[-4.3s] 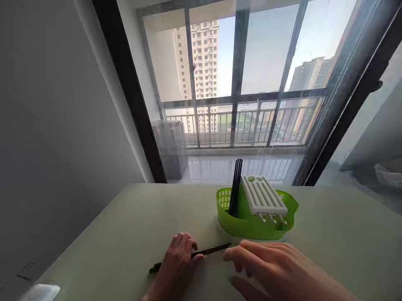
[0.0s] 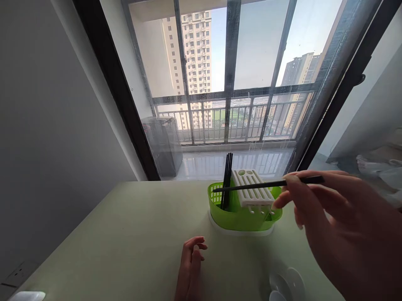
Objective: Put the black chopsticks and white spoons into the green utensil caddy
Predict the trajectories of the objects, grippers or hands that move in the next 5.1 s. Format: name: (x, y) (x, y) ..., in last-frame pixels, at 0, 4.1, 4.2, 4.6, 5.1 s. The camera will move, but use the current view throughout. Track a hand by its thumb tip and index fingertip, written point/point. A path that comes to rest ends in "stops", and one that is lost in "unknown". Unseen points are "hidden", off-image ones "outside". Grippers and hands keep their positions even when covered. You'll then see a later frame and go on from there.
right hand: (287, 192)/(287, 185) (225, 258)/(214, 262) (224, 256)/(214, 261) (221, 258)/(217, 270) (223, 259)/(217, 268)

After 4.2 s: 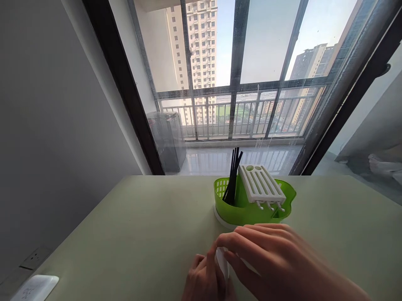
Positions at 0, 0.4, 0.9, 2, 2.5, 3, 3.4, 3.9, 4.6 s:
white soup spoon: (222, 264) (222, 263) (221, 265) (215, 270) (217, 282) (221, 236) (251, 192) (252, 186) (241, 205)
left hand: (222, 280)/(228, 263) (219, 280)/(227, 248) (218, 278)/(228, 249) (207, 276)/(223, 246) (199, 264)/(227, 268) unknown
right hand: (231, 249)/(221, 254) (227, 251)/(223, 262) (229, 252)/(223, 260) (234, 275)/(216, 261) (219, 287)/(213, 283) (240, 232)/(225, 231) (273, 194)/(261, 184) (262, 187)/(259, 180) (248, 204)/(243, 206)

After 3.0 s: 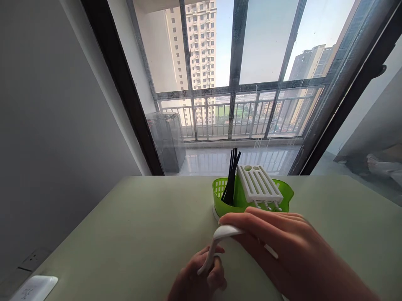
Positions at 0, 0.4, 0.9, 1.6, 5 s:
white soup spoon: (219, 236) (248, 192) (250, 186) (239, 205) (237, 204)
right hand: (238, 232)/(223, 230) (270, 194)/(259, 184) (260, 187)/(257, 180) (246, 204)/(242, 206) (228, 239)/(223, 242)

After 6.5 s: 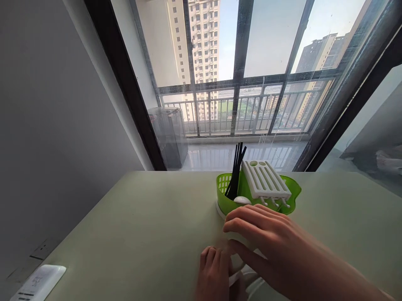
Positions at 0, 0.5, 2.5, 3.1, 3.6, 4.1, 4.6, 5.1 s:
white soup spoon: (236, 275) (237, 274) (225, 247) (252, 179) (249, 179) (237, 191) (232, 196) (230, 199)
left hand: (232, 281)/(236, 265) (232, 272)/(237, 268) unknown
right hand: (232, 238)/(225, 242) (231, 238)/(227, 244) (230, 239)/(233, 254) (270, 182)/(263, 175) (262, 180)/(258, 172) (243, 195)/(236, 188) (237, 199)/(231, 193) (235, 201)/(229, 197)

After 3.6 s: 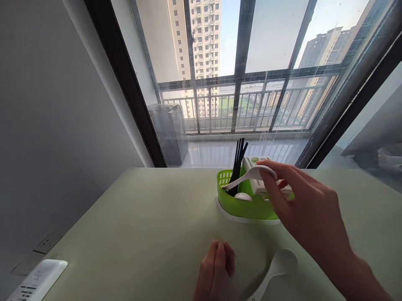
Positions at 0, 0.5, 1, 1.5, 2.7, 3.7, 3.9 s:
white soup spoon: (250, 175) (238, 187) (232, 192) (230, 195) (228, 192) stops
white soup spoon: (275, 269) (275, 269) (275, 269) (275, 269) (260, 262) (244, 240) (244, 229)
left hand: (221, 240)/(230, 266) (223, 242)/(232, 267) (224, 243)/(234, 266) (245, 265)/(247, 278) (238, 276)/(250, 263) (220, 267)/(229, 260) (215, 268)/(224, 260)
right hand: (264, 176)/(259, 168) (244, 191)/(237, 184) (238, 195)/(232, 190) (235, 198)/(229, 193) (234, 196)/(228, 191) (234, 211)/(229, 214) (239, 205)/(232, 202)

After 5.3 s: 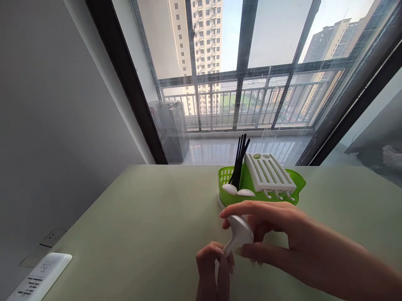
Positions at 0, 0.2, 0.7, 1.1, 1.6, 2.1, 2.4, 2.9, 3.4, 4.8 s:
white soup spoon: (236, 236) (249, 196) (249, 177) (239, 183) (221, 174) (223, 176) (223, 175) (223, 175) (228, 173) (254, 170)
green utensil caddy: (261, 192) (261, 192) (261, 192) (261, 192) (261, 192) (261, 192) (261, 192) (261, 192) (261, 192) (284, 192)
left hand: (222, 256)/(222, 256) (220, 245)/(218, 238) (224, 247)/(229, 250) (230, 256)/(234, 257) (237, 263)/(241, 261) (240, 265)/(247, 261) (239, 262)/(246, 259) (238, 259)/(245, 258) (241, 263)/(249, 260) (243, 265)/(251, 263)
right hand: (238, 245)/(220, 218) (251, 208)/(242, 180) (248, 186)/(244, 167) (240, 191)/(232, 176) (217, 180)/(213, 168) (219, 181)/(217, 171) (227, 205)/(217, 196) (280, 206)/(277, 195) (228, 166)/(229, 166) (266, 163)/(266, 169)

